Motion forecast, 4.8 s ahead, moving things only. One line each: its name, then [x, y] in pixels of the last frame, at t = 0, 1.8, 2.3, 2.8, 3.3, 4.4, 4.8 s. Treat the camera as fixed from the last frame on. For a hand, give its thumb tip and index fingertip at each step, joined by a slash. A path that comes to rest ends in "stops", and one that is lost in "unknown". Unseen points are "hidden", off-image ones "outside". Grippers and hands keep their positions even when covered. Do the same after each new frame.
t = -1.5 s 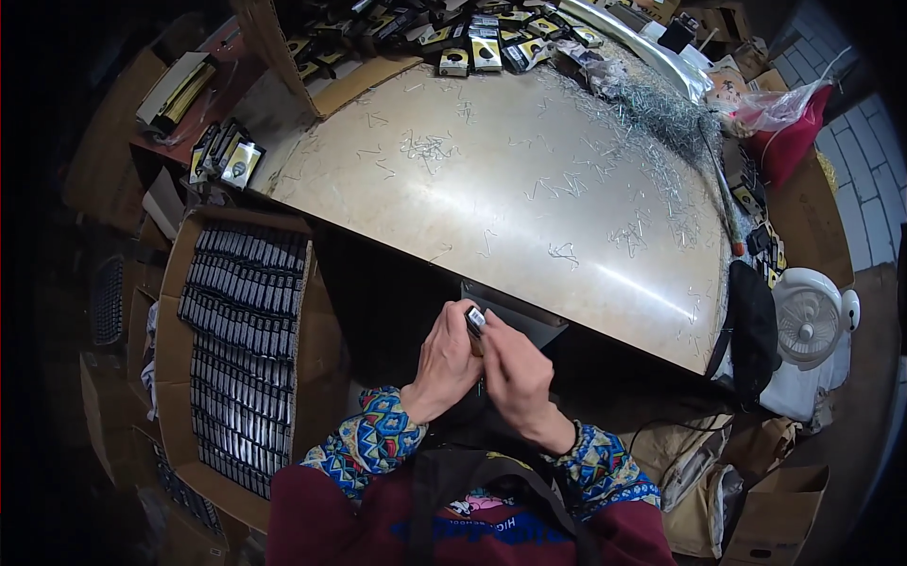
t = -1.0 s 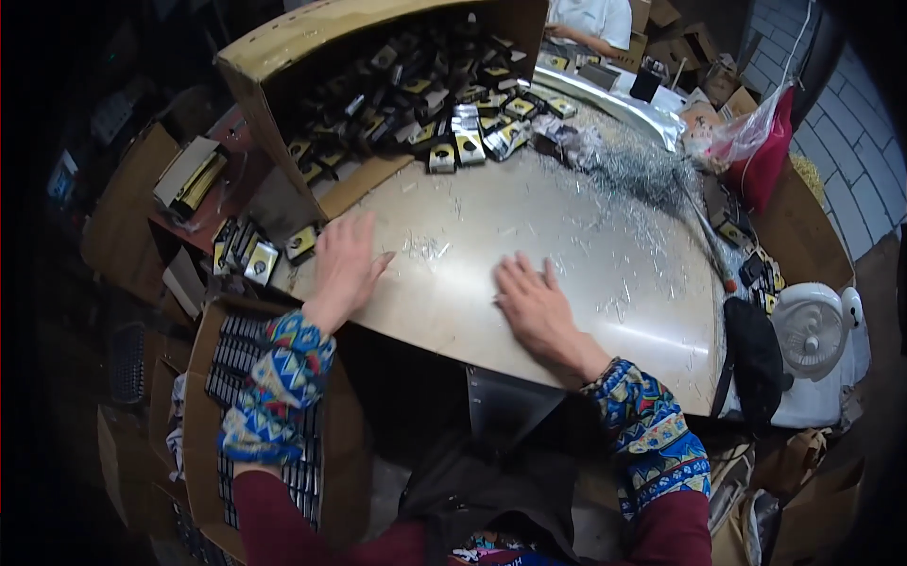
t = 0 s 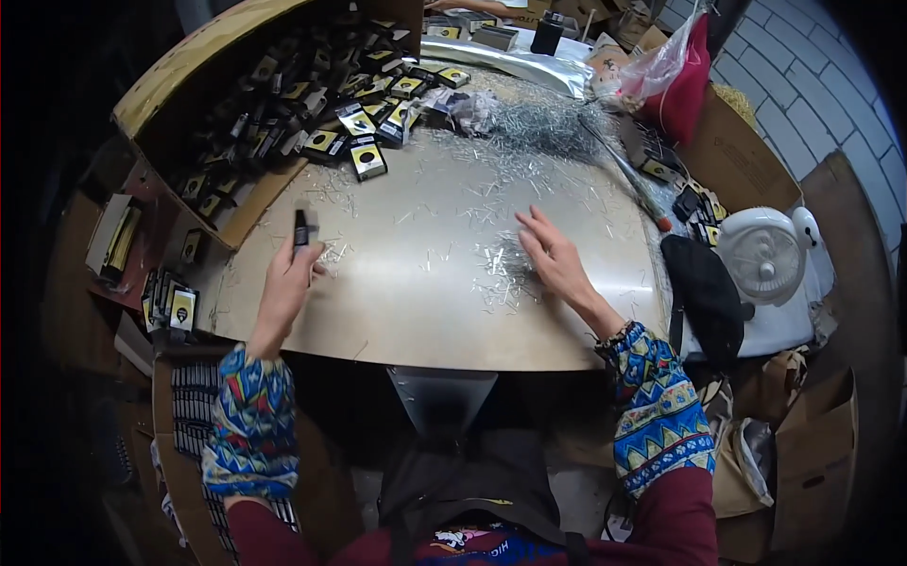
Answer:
small black and yellow box: [302, 231] [428, 464] [420, 435] [426, 439] [423, 422] [440, 411] [439, 411]
left hand: [323, 254]/[318, 246] [444, 464]/[423, 432] [445, 440]/[412, 404] [453, 439]/[423, 399] [458, 432]/[413, 389] [458, 425]/[413, 377] [458, 427]/[421, 387]
right hand: [516, 249]/[516, 220] [445, 466]/[429, 451] [453, 420]/[452, 407] [439, 425]/[435, 413] [453, 422]/[451, 408] [470, 379]/[469, 370] [463, 404]/[462, 394]

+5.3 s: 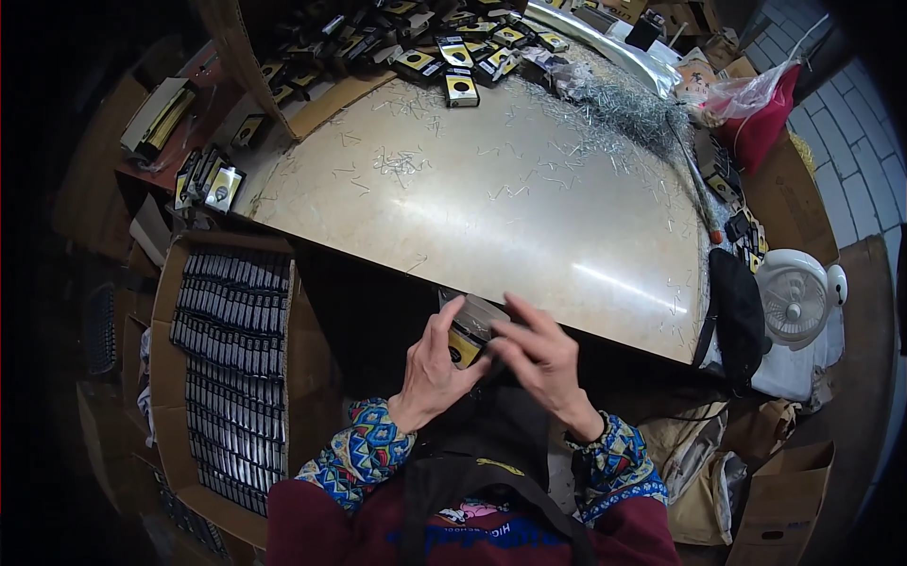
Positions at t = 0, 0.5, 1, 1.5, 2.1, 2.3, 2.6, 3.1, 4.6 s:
small black and yellow box: [469, 337] [462, 336] [412, 285] [262, 151] stops
small black and yellow box: [461, 89] [461, 89] [461, 89] [458, 81] [449, 99] [430, 121] [415, 191] [419, 250] [458, 405]
left hand: [484, 358]/[457, 307] [476, 350]/[450, 309] [415, 295]/[389, 248] [470, 95]/[439, 86] [443, 118]/[421, 106] [430, 139]/[426, 128] [415, 185]/[417, 183] [407, 227]/[417, 222] [455, 392]/[452, 379]
right hand: [497, 341]/[495, 324] [476, 335]/[475, 316] [459, 306]/[456, 285] [550, 150]/[557, 141] [567, 176]/[573, 156] [562, 192]/[565, 170] [543, 187]/[549, 161] [492, 176]/[504, 151] [461, 337]/[472, 290]

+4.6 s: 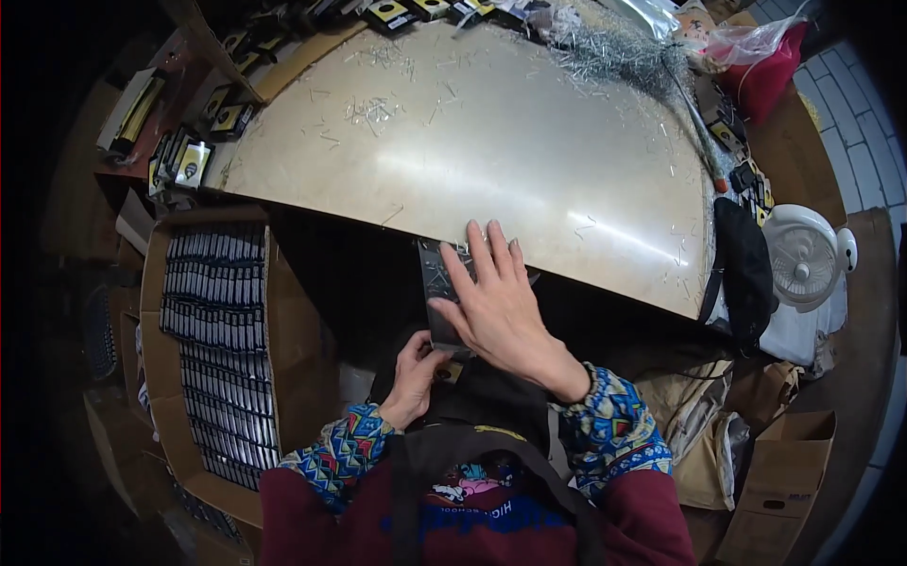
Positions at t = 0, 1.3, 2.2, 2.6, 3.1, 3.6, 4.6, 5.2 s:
small black and yellow box: [449, 365] [461, 306] [453, 281] [460, 288] [452, 285] [454, 285] [515, 255] [463, 281]
left hand: [447, 350]/[444, 337] [475, 340]/[440, 276] [476, 300]/[437, 247] [474, 299]/[443, 251] [472, 293]/[442, 257] [473, 297]/[444, 260] [501, 314]/[449, 225] [479, 302]/[450, 240]
right hand: [446, 291]/[455, 239] [496, 296]/[493, 283] [481, 291]/[476, 267] [469, 294]/[471, 263] [466, 283]/[466, 261] [468, 281]/[469, 264] [536, 226]/[529, 218] [474, 268]/[472, 256]

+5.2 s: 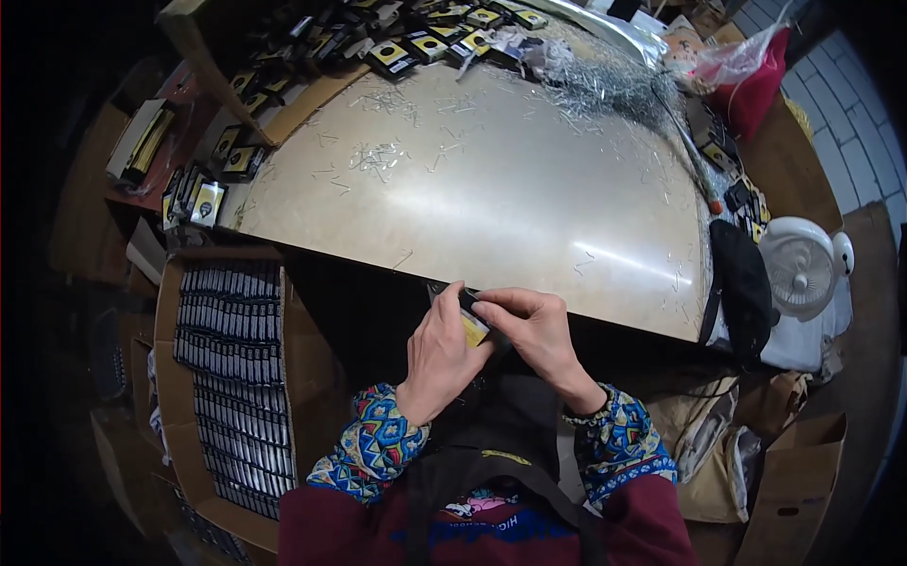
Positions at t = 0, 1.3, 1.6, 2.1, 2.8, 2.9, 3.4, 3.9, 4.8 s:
small black and yellow box: [228, 143] [228, 143] [228, 143] [228, 143] [228, 143] [228, 143] [228, 143] [237, 153] [241, 197]
small black and yellow box: [242, 161] [242, 161] [242, 161] [242, 161] [249, 180] [248, 183] [229, 195] stops
small black and yellow box: [472, 320] [581, 219] [548, 223] [244, 218] [228, 210] [223, 207] [224, 202] [219, 192] [219, 192]
left hand: [487, 338]/[459, 281] [487, 298]/[462, 251] [470, 280]/[453, 243] [261, 234]/[241, 226] [245, 207]/[227, 213] [241, 206]/[222, 208] [254, 210]/[207, 201] [264, 202]/[215, 190] [170, 204]/[169, 202]
right hand: [482, 307]/[480, 296] [591, 240]/[603, 205] [571, 229]/[568, 197] [306, 193]/[294, 167] [261, 194]/[270, 167] [261, 198]/[270, 171] [269, 174]/[247, 164] [242, 154]/[242, 121] [270, 199]/[277, 150]

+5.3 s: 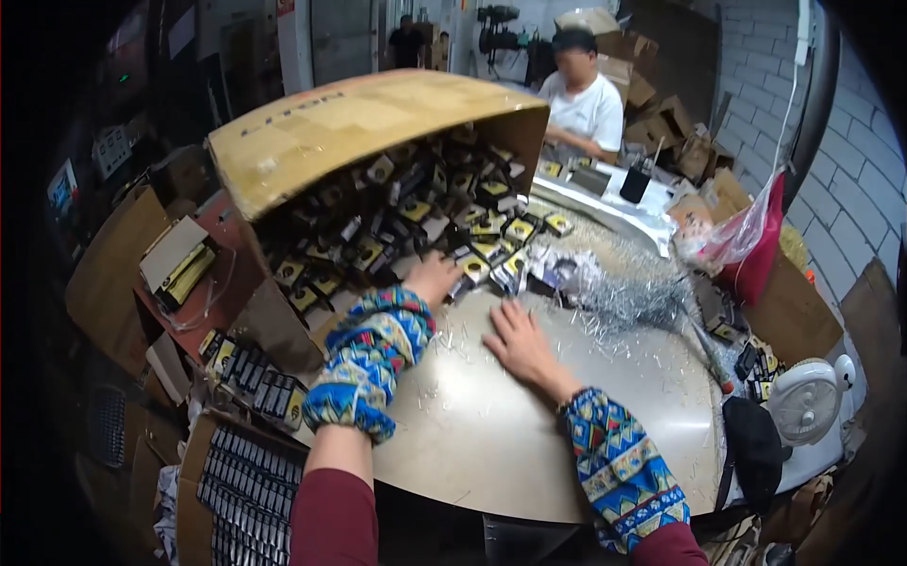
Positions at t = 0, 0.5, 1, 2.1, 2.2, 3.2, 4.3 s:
small black and yellow box: hidden [438, 257] [440, 493] hidden hidden [506, 551] [519, 545]
left hand: [443, 290]/[454, 272] [442, 269]/[426, 265] [421, 460]/[434, 452] outside/[485, 554] outside/[482, 554] [521, 559]/[493, 525] [531, 550]/[504, 511]
right hand: [484, 339]/[495, 308] [425, 403]/[413, 370] [571, 427]/[570, 395] outside/[505, 555] outside [541, 549]/[542, 517] [529, 549]/[530, 529]

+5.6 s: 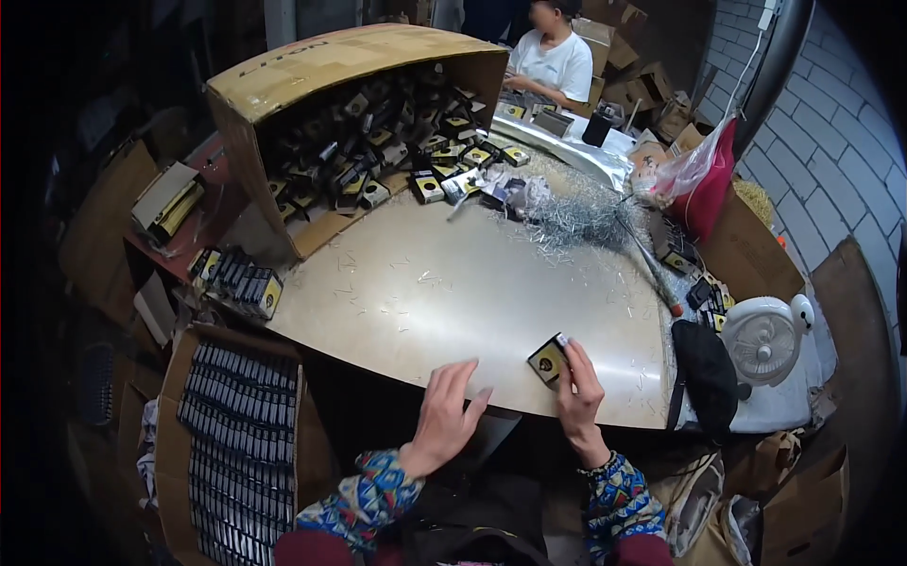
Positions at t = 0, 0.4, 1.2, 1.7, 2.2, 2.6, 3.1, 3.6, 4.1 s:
small black and yellow box: [551, 359] [299, 274] [282, 293] [282, 293] [282, 293] [282, 293] [282, 293] [282, 293] hidden
hand rake with red-tipped handle: [653, 270] [653, 270] [639, 272] [620, 286] [644, 262] [647, 257] [656, 263] [681, 263] [684, 211]
crumpled gray rag: [516, 192] [516, 192] [545, 182] [475, 218] [497, 253] [500, 258] [488, 272] [552, 165] [506, 171]
tangled clump of metal pins: [582, 221] [582, 221] [582, 219] [537, 249] [580, 251] [575, 249] [574, 263] [643, 185] [623, 170]
left hand: [492, 395]/[474, 358] [313, 298]/[309, 281] [535, 202]/[534, 197] [452, 228]/[443, 229] [482, 299]/[475, 273] [486, 272]/[492, 241] [480, 275]/[479, 258] [546, 172]/[550, 162] [488, 154]/[492, 145]
right hand: [558, 363]/[561, 344] [541, 365]/[541, 346] [648, 303]/[650, 289] [651, 340]/[641, 306] [673, 273]/[696, 227] [677, 239]/[683, 224] [645, 226]/[651, 243] [746, 251]/[732, 263] [746, 184]/[733, 196]

